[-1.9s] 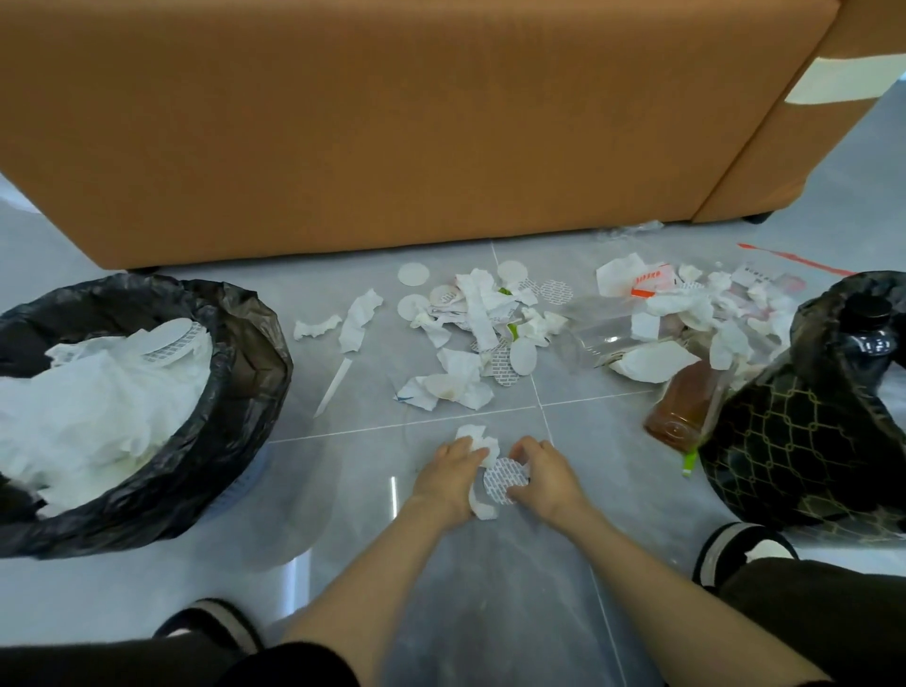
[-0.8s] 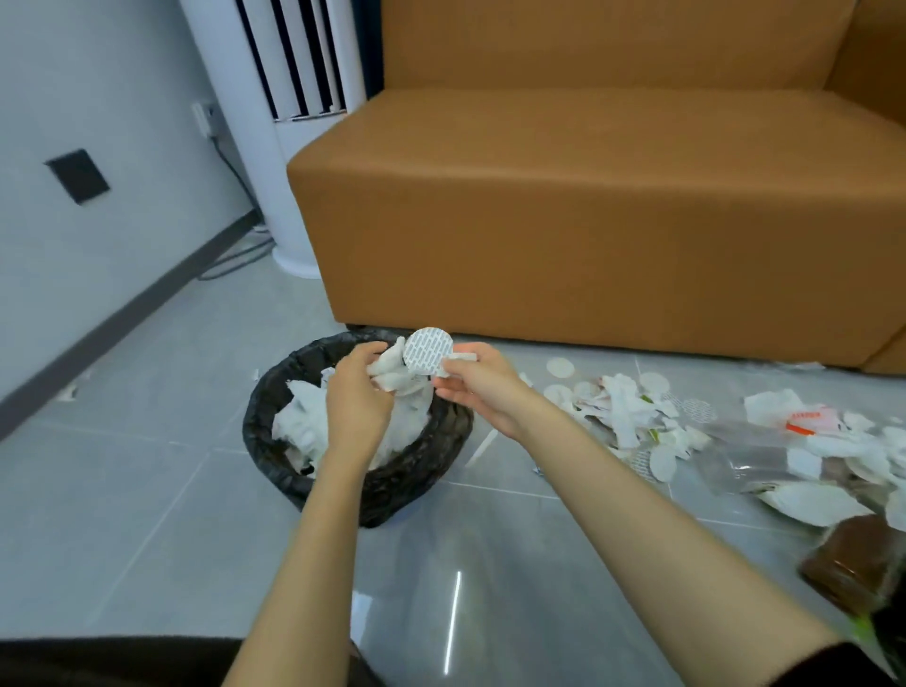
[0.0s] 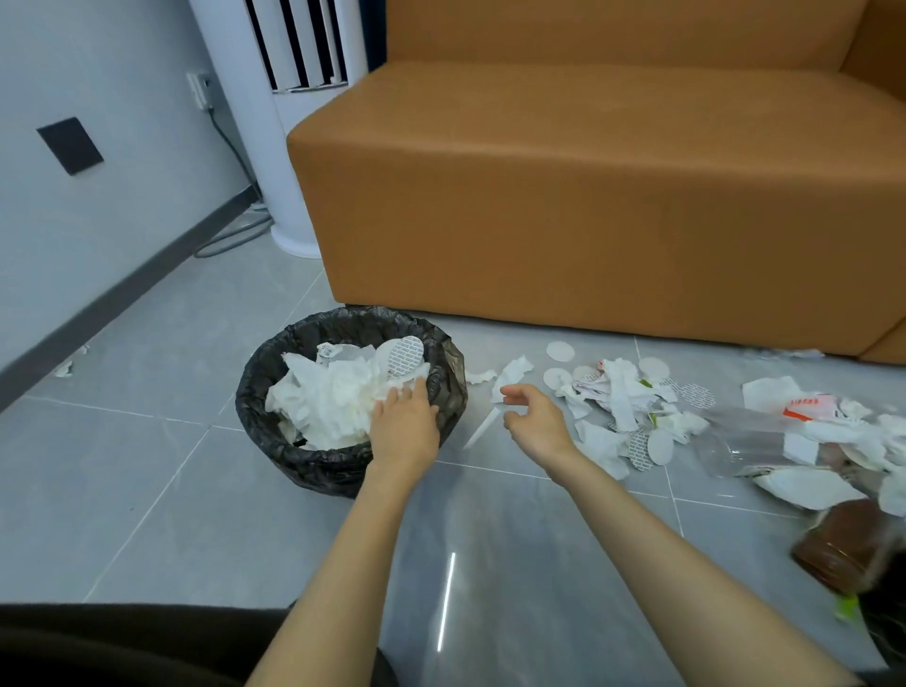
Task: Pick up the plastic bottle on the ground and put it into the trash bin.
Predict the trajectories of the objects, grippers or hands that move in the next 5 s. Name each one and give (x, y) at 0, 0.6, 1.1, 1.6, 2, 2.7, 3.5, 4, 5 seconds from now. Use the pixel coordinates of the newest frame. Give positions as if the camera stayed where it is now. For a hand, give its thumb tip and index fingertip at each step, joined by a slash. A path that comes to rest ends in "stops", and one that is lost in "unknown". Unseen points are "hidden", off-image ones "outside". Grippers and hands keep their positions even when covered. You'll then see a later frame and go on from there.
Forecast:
round printed seal: hidden hidden (485, 372) (485, 372) (485, 372) (542, 369) (553, 403) (574, 467) (519, 346)
orange and red wrapper: hidden hidden hidden (415, 403) (412, 401) (506, 406) (520, 429) (520, 474) (478, 379)
folded white tissue: (602, 448) (602, 448) (602, 448) (578, 436) (577, 438) (578, 440) (573, 454) (605, 540) (555, 456)
left hand: (431, 403)/(418, 377) (446, 405)/(454, 360) (456, 419)/(447, 391) (477, 421)/(459, 405) (437, 412)/(422, 396) (499, 387)/(495, 374) (523, 436)/(528, 419) (533, 485)/(528, 472) (479, 355)/(471, 353)
right hand: (513, 416)/(502, 392) (542, 439)/(533, 418) (553, 470)/(555, 442) (551, 476)/(553, 442) (553, 479)/(551, 444) (555, 476)/(551, 446) (565, 484)/(549, 465) (601, 561)/(588, 548) (567, 466)/(569, 451)

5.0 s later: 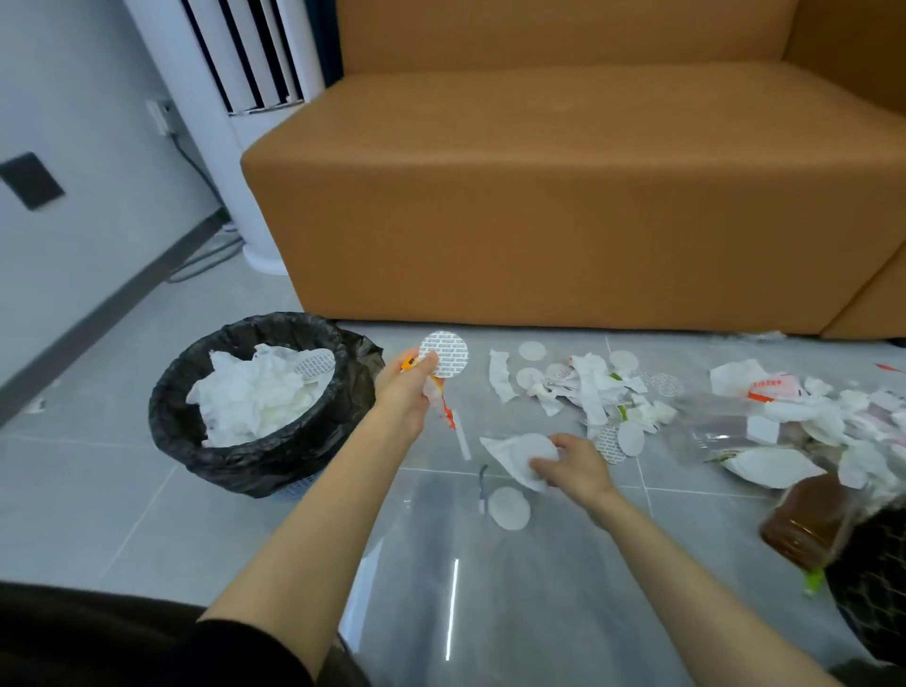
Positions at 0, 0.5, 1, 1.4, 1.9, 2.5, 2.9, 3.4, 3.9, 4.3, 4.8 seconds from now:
blue basket bin with black liner: (263, 404) (263, 404) (263, 404) (263, 404) (263, 404) (274, 401) (389, 368) (498, 376) (462, 359) (452, 343) (456, 342)
round printed seal: (443, 354) (243, 297) hidden hidden hidden hidden hidden hidden hidden hidden hidden
orange and red wrapper: (433, 387) (277, 336) (401, 347) stops
folded white tissue: (518, 456) (383, 343) (298, 352) (508, 341) stops
plain white round disc: (508, 507) (508, 507) (508, 507) (508, 507) (508, 507) (508, 507) (508, 507) (508, 507) (508, 507) (502, 508) (514, 531)
left hand: (436, 362)/(431, 360) (270, 307)/(260, 307) (228, 356)/(211, 341) (260, 356)/(253, 326) (300, 398)/(311, 378) (333, 409)/(333, 361) (408, 400)/(436, 357) (513, 418)/(544, 384) (452, 394)/(485, 369) (430, 379)/(477, 352) (456, 377)/(469, 345)
right hand: (531, 465)/(533, 450) (388, 343)/(389, 334) (293, 366)/(288, 350) (342, 353)/(337, 331) (381, 381)/(374, 364) (455, 399)/(447, 384) (547, 457)/(540, 443) (617, 502)/(609, 488) (583, 509)/(572, 493) (504, 524)/(494, 484) (512, 545)/(519, 507)

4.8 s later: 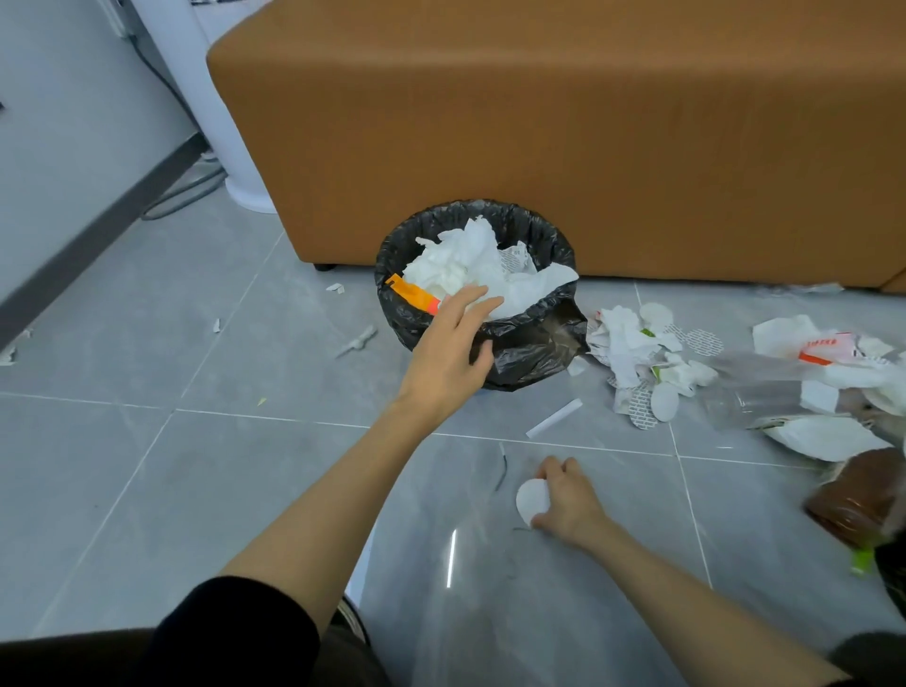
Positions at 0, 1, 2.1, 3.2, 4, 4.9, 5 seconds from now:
blue basket bin with black liner: (478, 295) (478, 295) (489, 303) (486, 333) stops
plain white round disc: (534, 500) (439, 310) hidden hidden hidden hidden hidden
twisted paper scrap: (357, 341) (357, 341) (339, 306) hidden hidden hidden hidden
left hand: (478, 336)/(495, 298) (350, 374)/(330, 351) (343, 329)/(342, 316) (571, 332)/(556, 307) (357, 143)/(383, 113) (162, 314)/(153, 301) (182, 323)/(171, 310)
right hand: (534, 517)/(541, 476) (422, 303)/(426, 271) (421, 333)/(467, 343) (643, 358)/(620, 336) (461, 216)/(438, 195) (299, 273)/(296, 266) (311, 288)/(308, 277)

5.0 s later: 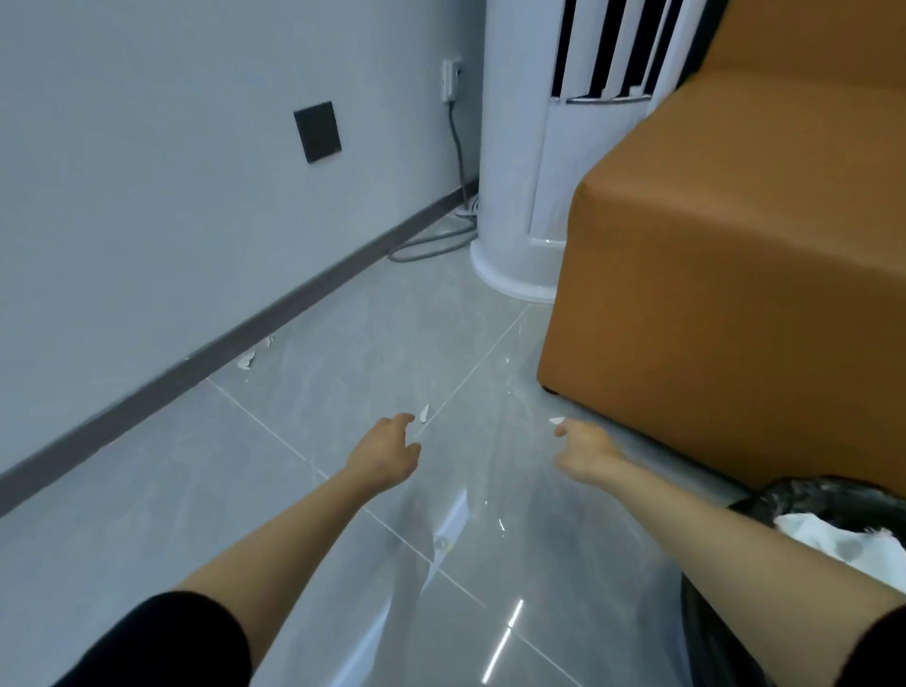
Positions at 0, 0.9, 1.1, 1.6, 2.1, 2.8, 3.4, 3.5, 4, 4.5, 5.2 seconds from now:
tiny white and green scrap: (423, 414) (435, 430) (436, 465) (449, 476) (445, 482) (450, 545) (461, 549) (461, 549) (478, 520) (498, 486) hidden
tiny white paper bits: (556, 421) (556, 421) (556, 421) (541, 431) (526, 478) (507, 483) (516, 487) (515, 488) (513, 499) (554, 444) hidden
left hand: (417, 440)/(407, 411) (431, 450)/(440, 433) (431, 466)/(444, 456) (441, 480)/(447, 466) (436, 482)/(443, 479) (436, 547)/(444, 532) (441, 533)/(449, 531) (433, 540)/(448, 532) (446, 581)/(449, 550) (483, 489)/(491, 491) outside
right hand: (564, 452)/(556, 425) (552, 463)/(538, 438) (526, 472)/(509, 466) (538, 453)/(537, 425) (532, 471)/(529, 455) (500, 481)/(509, 459) (517, 483)/(515, 482) (519, 483)/(515, 484) (514, 494)/(511, 492) (553, 446)/(558, 445) outside

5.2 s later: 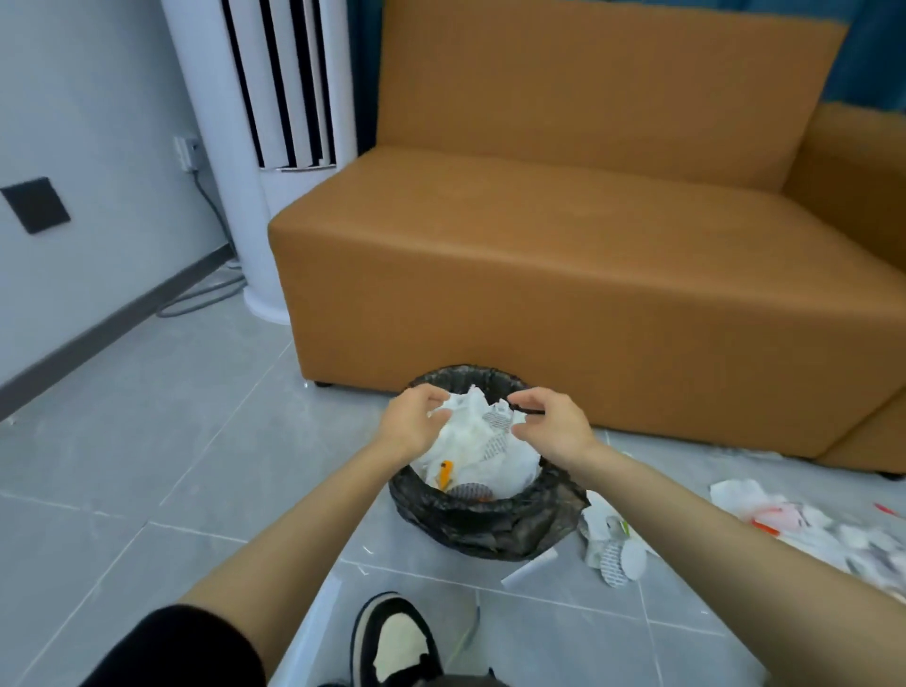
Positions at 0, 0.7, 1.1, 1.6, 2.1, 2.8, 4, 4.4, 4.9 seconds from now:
clear plastic bottle: hidden (743, 580) (743, 580) (743, 580) (726, 575) (712, 599) outside outside outside
left hand: (450, 406)/(447, 394) (626, 430)/(629, 410) (664, 492)/(667, 472) (657, 528)/(661, 509) (646, 560)/(638, 520) (658, 628)/(652, 549) outside/(848, 461) outside outside
right hand: (515, 423)/(507, 398) (752, 517)/(730, 494) (767, 578)/(747, 551) (744, 609)/(728, 559) (714, 588)/(704, 530) (717, 592)/(711, 557) outside outside outside

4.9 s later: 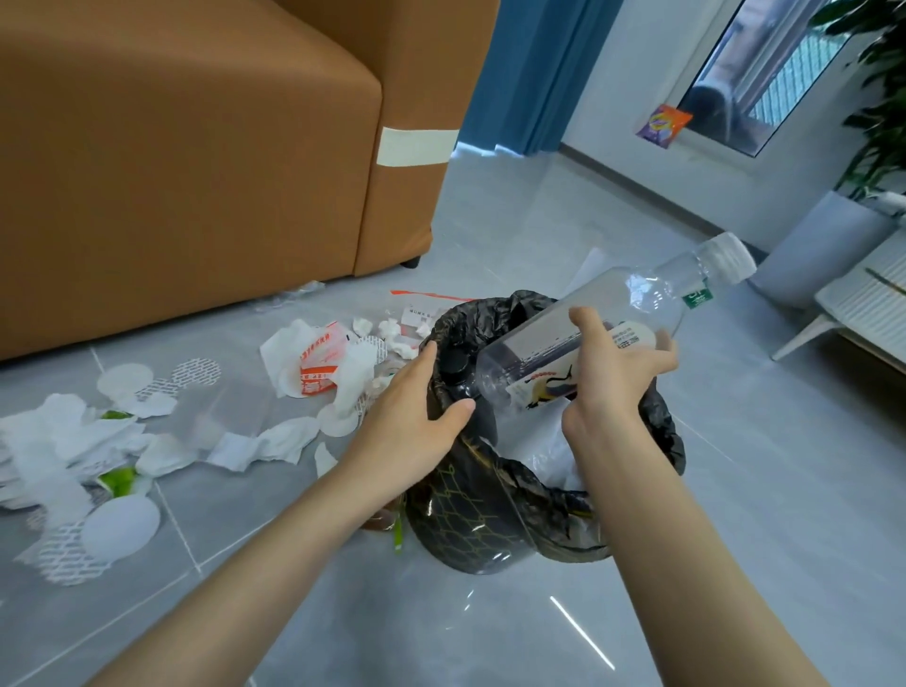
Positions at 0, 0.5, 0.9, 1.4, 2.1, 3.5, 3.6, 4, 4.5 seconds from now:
clear plastic bottle: (602, 329) (552, 369) (521, 399) (520, 391) (520, 391) hidden hidden hidden hidden
leaf-shaped white tissue: (327, 528) (327, 528) (327, 528) (327, 528) (254, 575) (150, 493) (66, 420) outside outside
left hand: (473, 390)/(436, 324) (474, 390)/(437, 323) (450, 378)/(422, 321) (130, 431)/(130, 388) (13, 664)/(6, 599) outside outside outside outside
right hand: (572, 308)/(649, 329) (529, 345)/(591, 310) (504, 330)/(531, 287) (242, 407)/(242, 370) (250, 581)/(221, 578) (71, 526)/(33, 515) outside outside outside

